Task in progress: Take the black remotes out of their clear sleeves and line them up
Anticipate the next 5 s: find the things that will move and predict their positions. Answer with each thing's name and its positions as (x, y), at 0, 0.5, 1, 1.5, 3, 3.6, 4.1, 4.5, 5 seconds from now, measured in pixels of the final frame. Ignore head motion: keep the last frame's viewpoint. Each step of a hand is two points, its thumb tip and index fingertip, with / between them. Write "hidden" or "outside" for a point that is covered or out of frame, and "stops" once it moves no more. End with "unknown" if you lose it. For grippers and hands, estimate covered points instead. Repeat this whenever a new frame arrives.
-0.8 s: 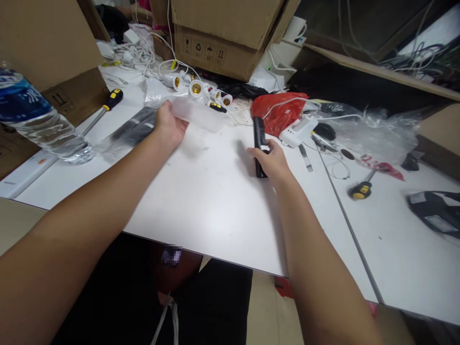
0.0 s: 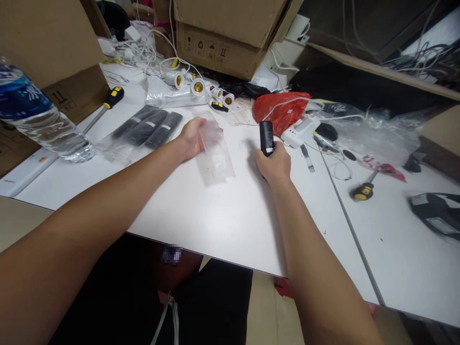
black remote control: (267, 142) (267, 144) (266, 144) (267, 144) (298, 171) stops
clear plastic sleeve: (214, 151) (214, 152) (214, 153) (213, 153) (214, 154) (219, 156) (231, 149) (232, 144) (232, 144)
left hand: (206, 122)/(218, 122) (207, 122)/(219, 122) (207, 121)/(219, 122) (207, 121)/(219, 122) (209, 122)/(222, 124) (217, 121)/(228, 124) (210, 108)/(206, 124) (206, 116)/(205, 125) (203, 111)/(200, 115)
right hand: (259, 153)/(266, 148) (260, 152)/(269, 148) (259, 152)/(268, 147) (259, 152)/(268, 148) (295, 176)/(310, 169) (224, 158)/(229, 164) (249, 156)/(249, 157) (263, 147)/(266, 147) (270, 149)/(270, 148)

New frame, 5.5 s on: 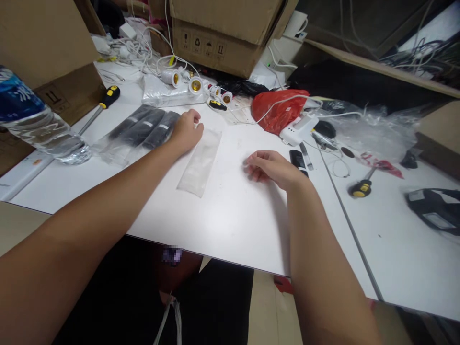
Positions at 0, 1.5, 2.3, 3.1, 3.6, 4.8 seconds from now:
black remote control: (160, 130) (168, 127) (171, 125) (234, 140) (238, 148) (242, 155)
clear plastic sleeve: (157, 134) hidden (168, 136) (237, 146) (240, 151) (237, 147)
left hand: (202, 125)/(204, 121) (187, 127)/(178, 112) (186, 101)/(186, 107) (214, 97)/(219, 119) (221, 104)/(217, 127) (224, 101)/(222, 123)
right hand: (248, 163)/(248, 167) (311, 134)/(305, 141) (288, 135)/(284, 141) (241, 156)/(239, 163) (240, 159)/(241, 164) (244, 167)/(234, 167)

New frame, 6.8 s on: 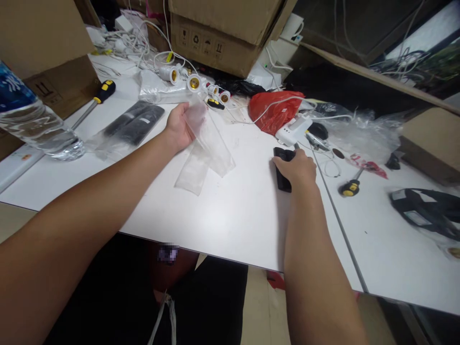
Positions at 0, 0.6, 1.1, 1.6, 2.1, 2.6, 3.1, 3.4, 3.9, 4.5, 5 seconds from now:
clear plastic sleeve: (211, 140) (209, 140) (211, 141) (212, 142) (214, 144) (221, 141) (222, 137) (227, 141) (213, 160) (199, 163) (197, 165)
left hand: (187, 104)/(201, 102) (187, 104)/(200, 103) (189, 104)/(201, 103) (191, 105)/(202, 103) (197, 105)/(208, 105) (196, 105)/(195, 108) (196, 105)/(194, 117) (188, 98)/(185, 104) (196, 114)/(191, 108) (196, 119)/(195, 111) (205, 128)/(201, 117)
right hand: (273, 159)/(292, 155) (274, 161)/(295, 154) (274, 160)/(282, 150) (274, 160)/(280, 151) (235, 143)/(233, 139) (236, 150)/(241, 157) (249, 141)/(253, 154) (257, 147)/(259, 149) (218, 175)/(224, 182) (201, 182)/(210, 194) (222, 150)/(224, 147)

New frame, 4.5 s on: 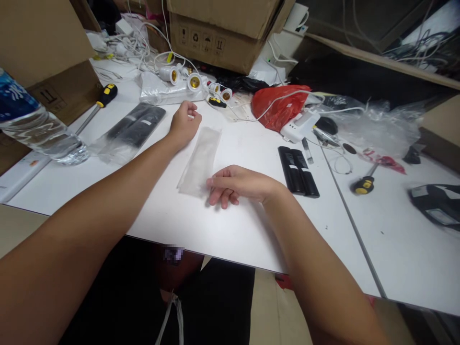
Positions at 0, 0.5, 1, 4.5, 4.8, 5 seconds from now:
left hand: (198, 119)/(197, 110) (208, 127)/(203, 116) (202, 122)/(198, 113) unknown
right hand: (204, 183)/(214, 195) (225, 149)/(227, 146) (226, 147)/(226, 145) (222, 167)/(224, 171) (221, 163)/(225, 169) (227, 193)/(243, 203)

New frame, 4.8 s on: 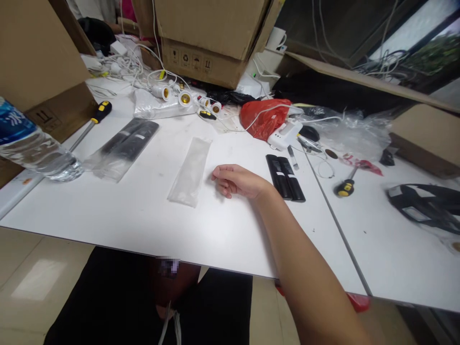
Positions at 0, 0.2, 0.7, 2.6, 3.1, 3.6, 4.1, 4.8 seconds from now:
black remote control: (138, 141) (138, 141) (138, 141) (178, 123) (215, 146) (222, 151) (222, 156) (223, 157)
clear plastic sleeve: (132, 149) (132, 149) (132, 149) (181, 139) (219, 153) (227, 158) (225, 164) (225, 162)
right hand: (212, 174)/(216, 179) (217, 203)/(232, 211) (195, 297)/(218, 323) (227, 141)/(225, 158) (223, 160)/(219, 163) (225, 161)/(222, 161) (218, 160)/(218, 161) (217, 159)/(219, 159)

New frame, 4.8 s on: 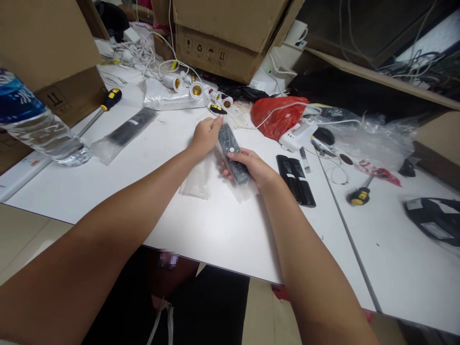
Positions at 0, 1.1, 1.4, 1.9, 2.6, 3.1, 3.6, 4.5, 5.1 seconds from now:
black remote control: (233, 153) (236, 156) (236, 157) (232, 148) (241, 162) (263, 147) (268, 168) (277, 177) (276, 177)
clear plastic sleeve: (235, 159) (234, 152) (231, 144) (222, 134) (196, 120) (207, 125) (206, 128) (206, 129) (208, 133)
left hand: (227, 114)/(216, 134) (225, 114)/(224, 126) (225, 109)/(226, 121) (208, 106)/(214, 111) (170, 109)/(177, 99) (176, 109)/(188, 97) (182, 108)/(191, 100) (182, 108)/(193, 100) (183, 108)/(194, 102)
right hand: (226, 155)/(227, 156) (229, 154)/(229, 155) (228, 154)/(229, 155) (229, 154)/(229, 157) (240, 173)/(233, 161) (253, 152)/(270, 133) (262, 162)/(270, 156) (268, 165)/(277, 158) (267, 155)/(272, 150)

